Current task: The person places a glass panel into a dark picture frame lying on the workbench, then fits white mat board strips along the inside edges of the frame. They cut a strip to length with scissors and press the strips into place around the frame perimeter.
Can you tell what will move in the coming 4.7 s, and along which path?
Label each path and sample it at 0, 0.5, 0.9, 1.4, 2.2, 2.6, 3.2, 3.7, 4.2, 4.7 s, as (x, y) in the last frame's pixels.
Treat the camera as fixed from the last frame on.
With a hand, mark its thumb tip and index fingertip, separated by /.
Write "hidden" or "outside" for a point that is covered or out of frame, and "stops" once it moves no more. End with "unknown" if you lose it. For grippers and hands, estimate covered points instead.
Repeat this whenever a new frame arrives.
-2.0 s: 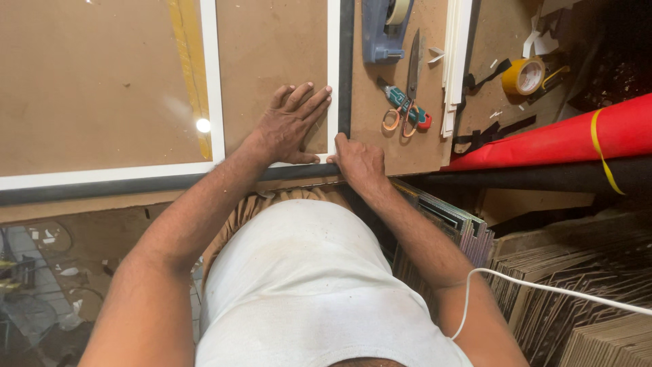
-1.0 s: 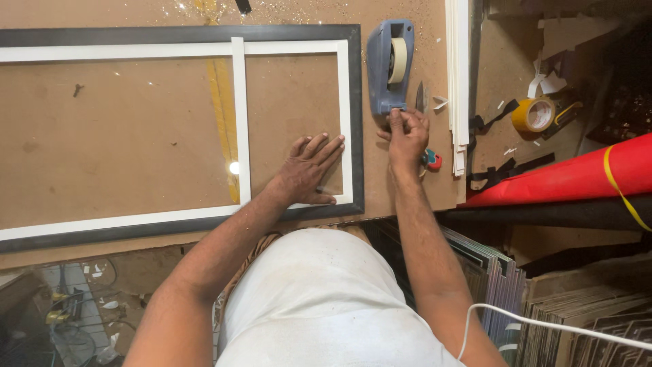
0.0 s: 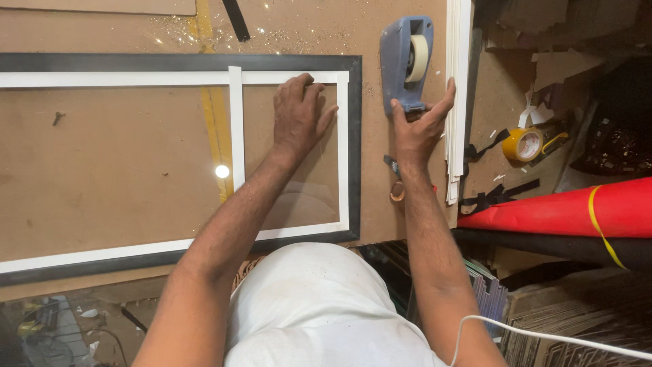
blue tape dispenser: (406, 65) (413, 49) stops
left hand: (336, 112)/(321, 87) (337, 110)/(316, 83) (340, 110)/(315, 83) (343, 111)/(315, 81) (342, 112)/(316, 80) (342, 112)/(315, 80) (342, 110)/(327, 74) (340, 110)/(343, 77) (340, 107)/(342, 69) (325, 112)/(317, 69)
right hand: (393, 104)/(455, 84) (342, 92)/(372, 58) (340, 88)/(370, 56) (342, 80)/(368, 52) (339, 69)/(342, 41) (328, 73)/(331, 49) (335, 73)/(359, 54) (398, 87)/(411, 81) (424, 75)/(421, 85) (424, 92)/(419, 100)

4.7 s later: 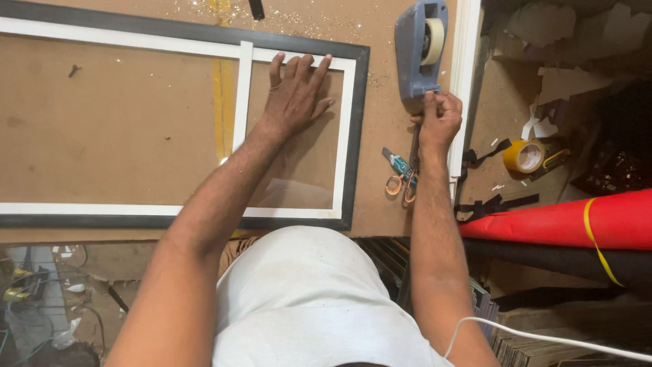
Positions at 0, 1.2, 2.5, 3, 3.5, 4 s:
short white mat strip: (240, 117) (240, 117) (240, 117) (240, 117) (256, 145) (267, 154)
left hand: (331, 100)/(328, 55) (318, 213)/(331, 196) (327, 220)/(335, 199) (330, 216)/(334, 196) (286, 178)/(289, 154) (236, 155)/(238, 147)
right hand: (429, 88)/(424, 97) (341, 217)/(363, 196) (334, 216)/(367, 189) (338, 217)/(367, 191) (337, 215)/(366, 191) (328, 215)/(366, 203)

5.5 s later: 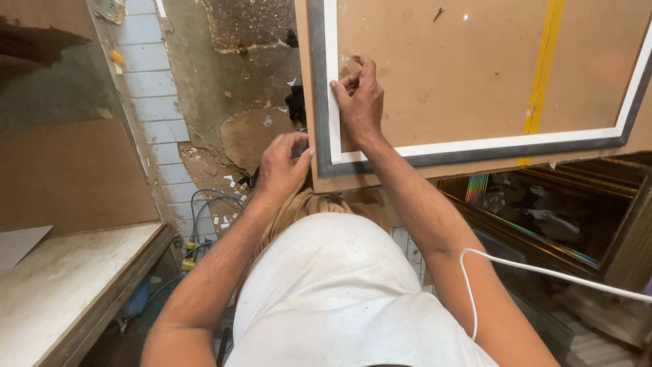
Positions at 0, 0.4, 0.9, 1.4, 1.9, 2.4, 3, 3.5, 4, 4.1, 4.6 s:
left hand: (312, 152)/(306, 137) (333, 147)/(338, 119) (332, 156)/(337, 121) (332, 155)/(335, 122) (332, 154)/(335, 120) (333, 154)/(335, 120) (337, 159)/(341, 120) unknown
right hand: (335, 80)/(355, 54) (361, 158)/(372, 138) (352, 175)/(355, 158) (358, 160)/(360, 151) (340, 158)/(349, 139) (340, 159)/(366, 136) (380, 149)/(399, 142) outside outside outside outside

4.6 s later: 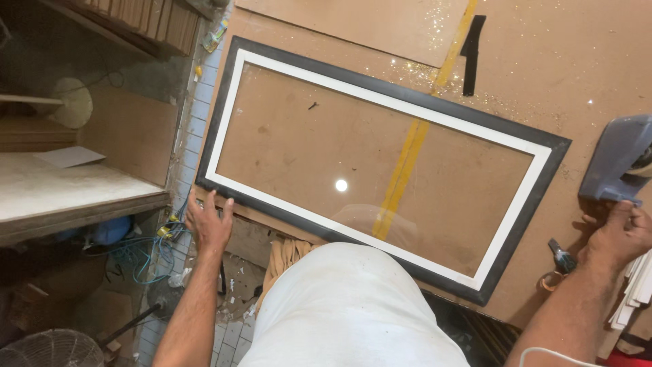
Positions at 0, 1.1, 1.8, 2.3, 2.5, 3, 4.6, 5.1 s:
left hand: (232, 201)/(213, 190) (250, 78)/(241, 51) (262, 91)/(243, 59) (257, 92)/(242, 61) (256, 92)/(242, 63) (255, 91)/(241, 62) (243, 95)/(222, 68) unknown
right hand: (624, 198)/(616, 199) (428, 220)/(434, 225) (270, 106)/(274, 106) (210, 41)/(211, 18) (209, 37)/(206, 15) (218, 41)/(216, 11) (366, 239)/(382, 222) outside

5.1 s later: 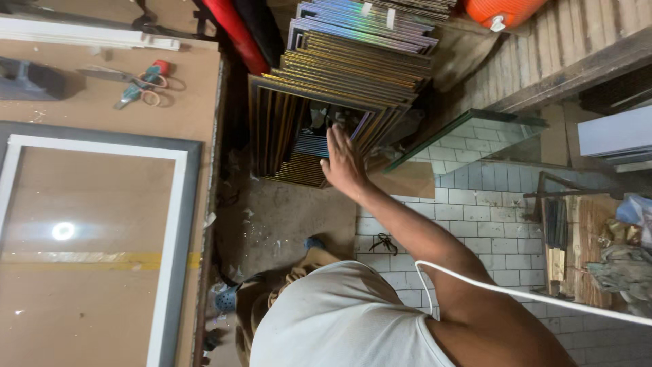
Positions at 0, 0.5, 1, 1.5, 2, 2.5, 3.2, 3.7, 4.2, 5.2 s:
black picture frame with gold edge: (318, 127) (310, 129) (282, 177) (112, 291) outside (69, 351) (52, 347) (132, 181) stops
clear glass panel: (464, 143) (464, 143) (464, 143) (464, 143) (464, 143) (464, 143) (464, 143) (464, 143) (464, 143) (532, 119)
right hand: (321, 158)/(329, 124) (352, 135)/(355, 107) (301, 190)/(305, 195) (291, 211)/(282, 182) (192, 153)/(203, 162) (129, 150)/(156, 142) (194, 158)/(173, 143) (206, 166)/(187, 135) (338, 197)/(342, 171) (524, 140)/(511, 146)

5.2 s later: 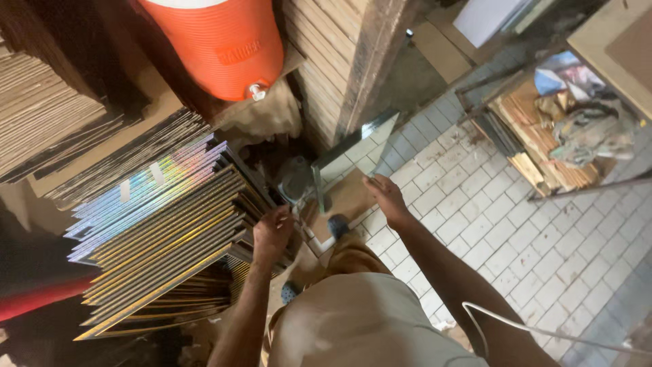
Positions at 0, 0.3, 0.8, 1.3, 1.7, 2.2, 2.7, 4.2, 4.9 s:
clear glass panel: (341, 178) (334, 166) (328, 168) (339, 186) (330, 219) (338, 345) outside outside outside
left hand: (291, 217)/(286, 206) (305, 184)/(294, 174) (311, 181)/(308, 174) (331, 209)/(327, 207) (302, 256)/(286, 251) outside outside outside outside
right hand: (363, 177)/(366, 175) (361, 107)/(361, 131) (344, 131)/(335, 146) (366, 167)/(364, 166) (353, 189)/(354, 189) (334, 327)/(329, 321) outside outside outside

